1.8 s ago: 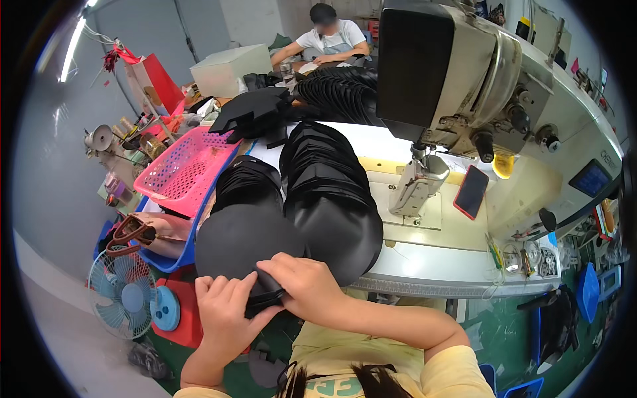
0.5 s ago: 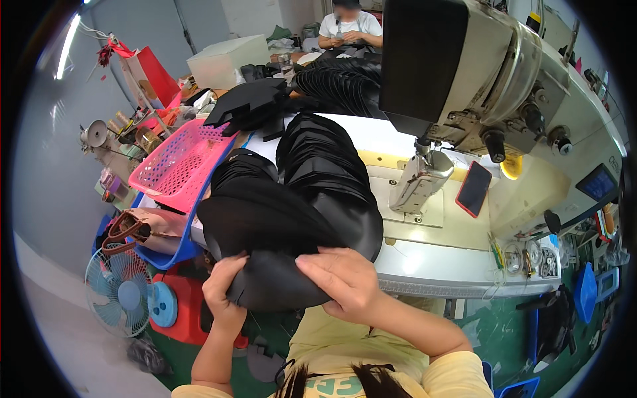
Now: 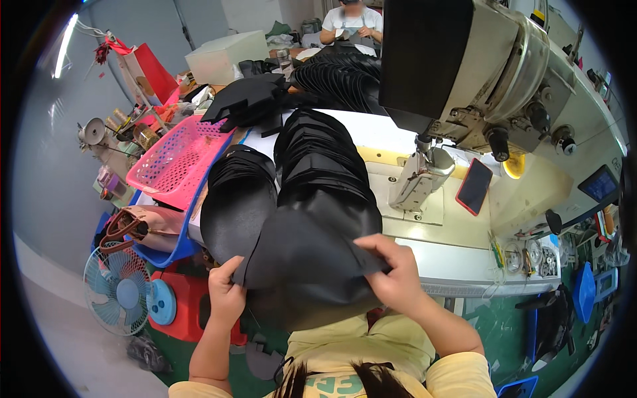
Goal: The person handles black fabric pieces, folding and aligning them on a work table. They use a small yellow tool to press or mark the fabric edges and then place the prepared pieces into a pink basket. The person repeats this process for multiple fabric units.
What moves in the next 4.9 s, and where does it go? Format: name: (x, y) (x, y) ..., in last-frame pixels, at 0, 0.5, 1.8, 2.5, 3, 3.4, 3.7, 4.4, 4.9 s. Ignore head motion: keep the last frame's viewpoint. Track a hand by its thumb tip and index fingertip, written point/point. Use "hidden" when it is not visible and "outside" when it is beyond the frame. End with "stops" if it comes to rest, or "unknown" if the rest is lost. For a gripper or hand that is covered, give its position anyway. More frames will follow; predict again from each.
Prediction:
small bunch of black fabric pieces: (307, 267) (333, 248) (331, 246) (335, 224) (335, 215) (332, 210) (323, 209) (324, 222) (323, 228)
large nested stack of black fabric pieces: (322, 169) (322, 169) (322, 169) (322, 169) (322, 169) (322, 169) (322, 169) (320, 163) (320, 155)
left hand: (253, 274)/(257, 267) (297, 234)/(281, 243) (310, 229)/(317, 202) (312, 193)/(314, 179) (308, 186)/(314, 168) (312, 185)/(315, 176) (312, 183)/(310, 167) (290, 143)/(287, 132) (276, 132)/(272, 119)
right hand: (361, 262)/(352, 242) (369, 227)/(367, 212) (356, 228)/(343, 208) (352, 187)/(347, 172) (320, 257)/(323, 219) (315, 262)/(316, 230) (329, 246)/(326, 220) (359, 217)/(369, 190) (333, 188)/(319, 192)

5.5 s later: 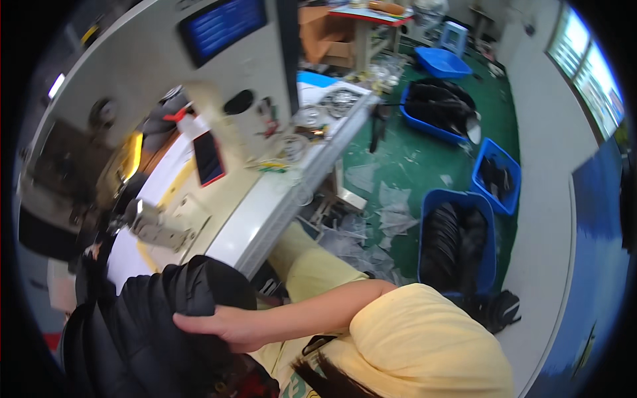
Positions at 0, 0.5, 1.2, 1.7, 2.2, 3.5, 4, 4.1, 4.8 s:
large nested stack of black fabric pieces: (154, 333) (385, 219) (493, 267) (499, 282) (498, 259) hidden hidden hidden hidden
small stack of black fabric pieces: (139, 353) (139, 353) (139, 353) (139, 353) (139, 353) (151, 349) (154, 342) (157, 328) (133, 309)
left hand: (174, 341)/(158, 335) (392, 288)/(378, 246) (396, 269)/(413, 244) (262, 283)/(260, 279) (240, 296)/(235, 292) (140, 353)/(120, 347) (129, 339)/(113, 326) (127, 334)/(113, 317) (151, 349)/(134, 346)
right hand: (179, 311)/(171, 325) (435, 231)/(416, 226) (489, 279)/(483, 264) (498, 303)/(495, 289) (507, 283)/(503, 274) (344, 223)/(338, 227) (230, 330)/(226, 333) (207, 346)/(200, 345) (145, 325)/(151, 316)

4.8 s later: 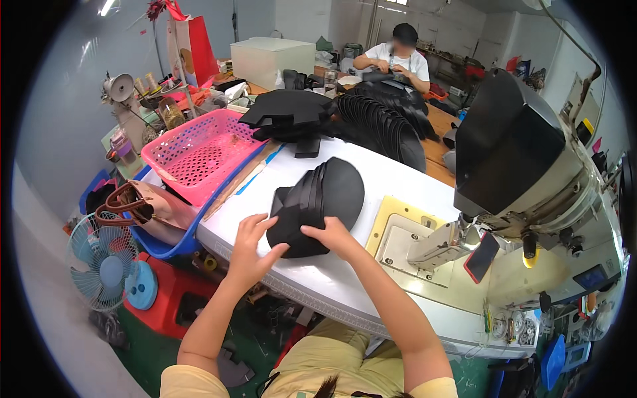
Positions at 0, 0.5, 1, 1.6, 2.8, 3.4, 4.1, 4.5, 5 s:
small stack of black fabric pieces: (315, 207) (305, 209) (292, 217) (292, 217) (292, 217) (292, 217) (292, 217) (288, 214) (276, 237)
thin bunch of black fabric pieces: hidden (330, 191) (349, 227) (376, 262) (365, 289) (348, 279) (348, 282) (362, 276) (362, 276)
left hand: (283, 249)/(277, 222) (303, 233)/(297, 219) (322, 229)/(340, 222) (338, 293)/(340, 278) (337, 314)/(349, 299) (332, 252)/(336, 233) (267, 264)/(265, 255) (245, 235)/(255, 234) (241, 221)/(245, 225)
right hand: (302, 228)/(310, 228) (329, 204)/(336, 209) (344, 253)/(354, 227) (389, 284)/(394, 271) (408, 328)/(404, 304) (386, 263)/(389, 248) (367, 261)/(381, 233) (285, 218)/(290, 216) (274, 224)/(287, 236)

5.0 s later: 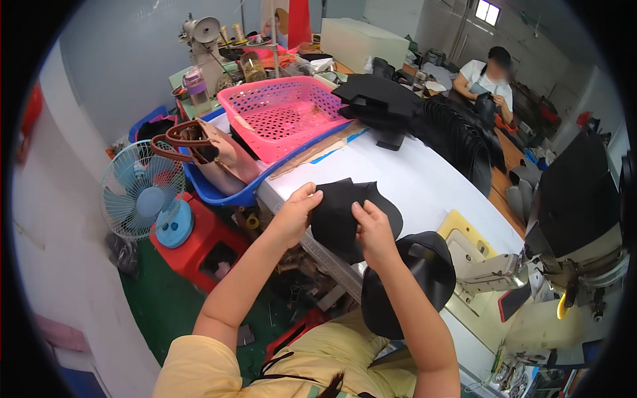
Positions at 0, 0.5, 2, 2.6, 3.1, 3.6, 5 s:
small stack of black fabric pieces: (348, 217) (343, 215) (377, 233) (412, 289) (399, 303) (406, 293) outside
thin bunch of black fabric pieces: (410, 284) (410, 284) (410, 284) (410, 284) (410, 284) (434, 240) hidden
left hand: (320, 189)/(322, 195) (317, 173)/(328, 171) (339, 275)/(342, 265) (359, 250)/(378, 235) (395, 268)/(414, 257) (404, 250)/(415, 243) (440, 369)/(463, 365)
right hand: (353, 203)/(362, 218) (358, 192)/(343, 198) (376, 284)/(389, 254) (464, 301)/(468, 285) (433, 300)/(435, 287) (444, 279)/(457, 253) outside

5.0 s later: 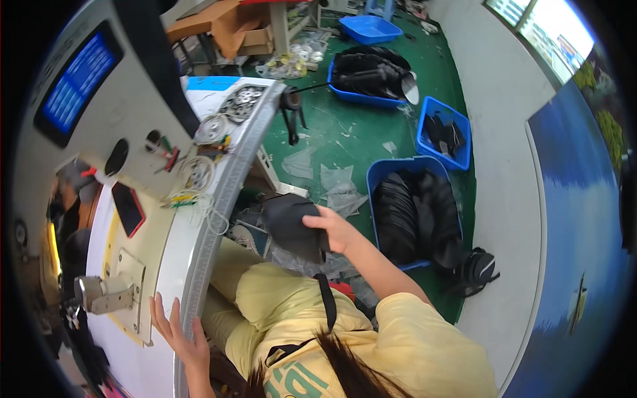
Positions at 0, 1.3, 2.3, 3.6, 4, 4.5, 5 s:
gray shoe-upper fabric piece: hidden hidden hidden (110, 383) (157, 368) stops
yellow-green thread snips: (181, 201) (181, 201) (181, 201) (181, 201) (181, 201) (178, 201) (156, 259)
left hand: (189, 320)/(171, 302) (198, 334)/(174, 322) (186, 378)/(171, 378) outside outside (145, 365)/(130, 362) (135, 373)/(134, 365)
right hand: (307, 220)/(294, 211) (409, 205)/(403, 206) (180, 294)/(176, 293) (165, 294)/(163, 294) (213, 197)/(211, 195) (187, 206)/(182, 200) (168, 237)/(151, 233)

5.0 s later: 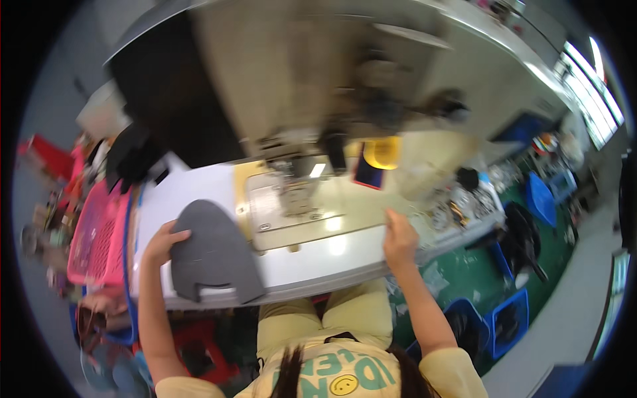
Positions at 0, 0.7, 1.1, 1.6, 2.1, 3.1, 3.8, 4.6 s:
gray shoe-upper fabric piece: (212, 251) (291, 293) (297, 289) (300, 288) (309, 299) (313, 291) (316, 288) (294, 290)
yellow-green thread snips: (368, 227) (282, 260) (288, 265) (293, 260) (287, 256) (325, 244) (287, 295) (273, 290)
left hand: (191, 235)/(194, 226) (270, 281)/(271, 266) (272, 281)/(272, 269) (272, 280)/(274, 267) (296, 291)/(295, 279) (292, 289)/(288, 270) (272, 274)/(282, 273) (267, 263)/(271, 263)
right hand: (388, 225)/(386, 211) (285, 268)/(282, 248) (291, 273)/(290, 254) (296, 269)/(293, 249) (292, 264)/(292, 244) (305, 256)/(311, 254) (285, 289)/(282, 281) (281, 278)/(269, 272)

